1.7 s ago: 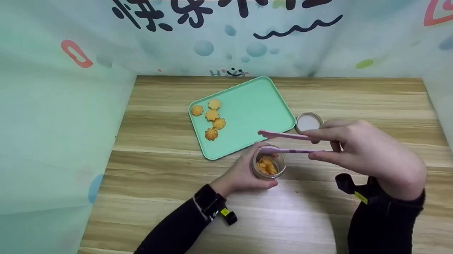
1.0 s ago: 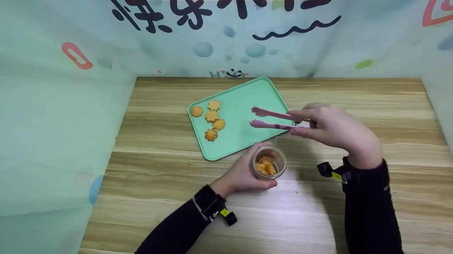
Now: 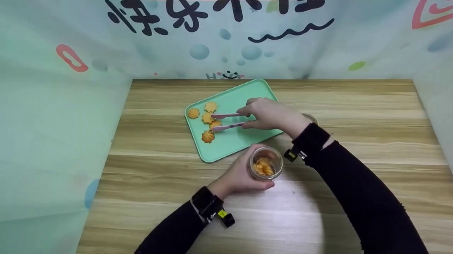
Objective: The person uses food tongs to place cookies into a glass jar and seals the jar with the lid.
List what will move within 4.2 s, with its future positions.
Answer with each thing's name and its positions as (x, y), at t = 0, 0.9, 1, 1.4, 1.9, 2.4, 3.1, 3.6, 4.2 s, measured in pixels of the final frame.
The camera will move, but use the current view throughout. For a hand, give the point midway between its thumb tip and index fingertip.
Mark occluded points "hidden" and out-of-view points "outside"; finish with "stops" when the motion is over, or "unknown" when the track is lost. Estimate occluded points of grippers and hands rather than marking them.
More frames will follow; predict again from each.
pink food tongs: (234, 121) (236, 122) (240, 122) (256, 122) (261, 125) (245, 137) (251, 134) (271, 128) (293, 142)
golden flower-shaped cookie: (216, 126) (217, 126) (220, 125) (235, 126) (228, 144) (228, 144) (230, 137) (245, 128) (261, 139)
right hand: (239, 117) (242, 118) (245, 118) (263, 119) (269, 123) (252, 132) (260, 130) (282, 128) (306, 143)

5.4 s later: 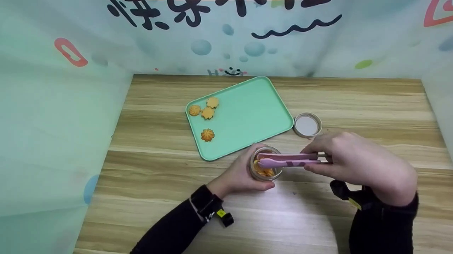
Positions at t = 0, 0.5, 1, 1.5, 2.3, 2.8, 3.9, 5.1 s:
pink food tongs: (292, 160) (293, 160) (295, 157) (282, 127) (248, 111) (230, 102) (255, 109) (247, 109)
right hand: (303, 159) (303, 159) (306, 156) (294, 129) (254, 107) (237, 99) (259, 107) (253, 107)

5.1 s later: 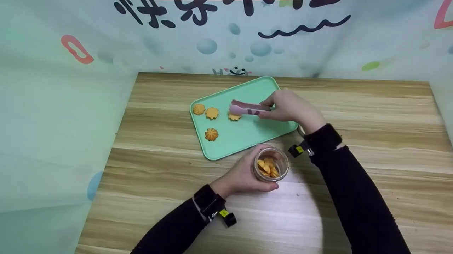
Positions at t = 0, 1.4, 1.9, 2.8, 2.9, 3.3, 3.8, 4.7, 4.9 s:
pink food tongs: (252, 109) (263, 120) (281, 120) (308, 155) (307, 157) (306, 155) (288, 115) (290, 116) (297, 120)
mint green tray: (243, 117) (243, 117) (243, 117) (243, 117) (243, 117) (243, 117) (243, 117) (256, 120) (267, 119)
golden flower-shaped cookie: (235, 115) (242, 121) (251, 122) (270, 162) (269, 164) (265, 168) stops
right hand: (258, 108) (273, 118) (292, 121) (319, 154) (319, 156) (317, 152) (298, 116) (296, 117) (305, 123)

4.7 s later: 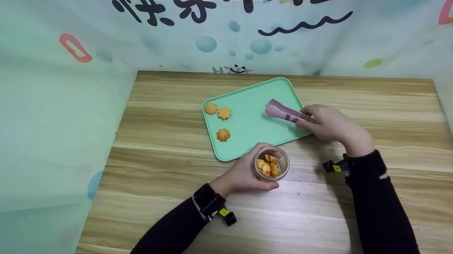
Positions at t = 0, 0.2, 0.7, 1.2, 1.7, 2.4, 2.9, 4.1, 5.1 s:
pink food tongs: (290, 114) (298, 118) (296, 116) (264, 106) (258, 112) (276, 113) (303, 146) (300, 154) (303, 124)
mint green tray: (256, 119) (268, 118) (275, 118) stops
golden flower-shaped cookie: (224, 113) (224, 113) (224, 113) (224, 113) (244, 108) (255, 110) (272, 145) (266, 160) (266, 160)
right hand: (297, 115) (306, 121) (304, 119) (272, 105) (265, 109) (287, 113) (316, 146) (309, 154) (313, 129)

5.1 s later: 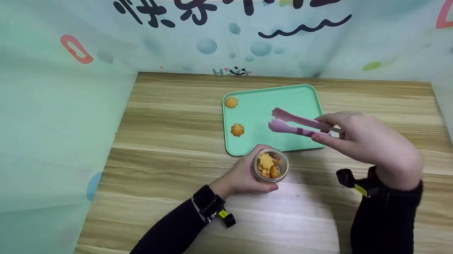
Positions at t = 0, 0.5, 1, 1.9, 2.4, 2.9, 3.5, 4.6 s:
pink food tongs: (303, 126) (260, 124) (254, 128) (277, 110) (277, 115) (278, 117) (277, 114) (278, 120)
browned swirl cookie: (237, 130) (237, 130) (237, 130) (258, 114) (260, 117) stops
right hand: (312, 131) (267, 122) (262, 126) (283, 110) (283, 112) (284, 113) (287, 111) (287, 118)

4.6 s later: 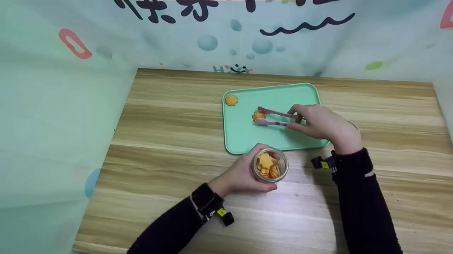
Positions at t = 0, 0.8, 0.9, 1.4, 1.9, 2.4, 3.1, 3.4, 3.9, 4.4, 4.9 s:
pink food tongs: (278, 119) (287, 114) (290, 113) (299, 108) (312, 145) (311, 161) (302, 147) (296, 127) (270, 114) (249, 100) (247, 101)
browned swirl cookie: (259, 117) (265, 114) (268, 112) (273, 106) (273, 142) (276, 162) stops
right hand: (288, 117) (296, 113) (298, 112) (310, 110) (327, 144) (322, 161) (315, 147) (308, 128) (276, 112) (255, 97) (252, 99)

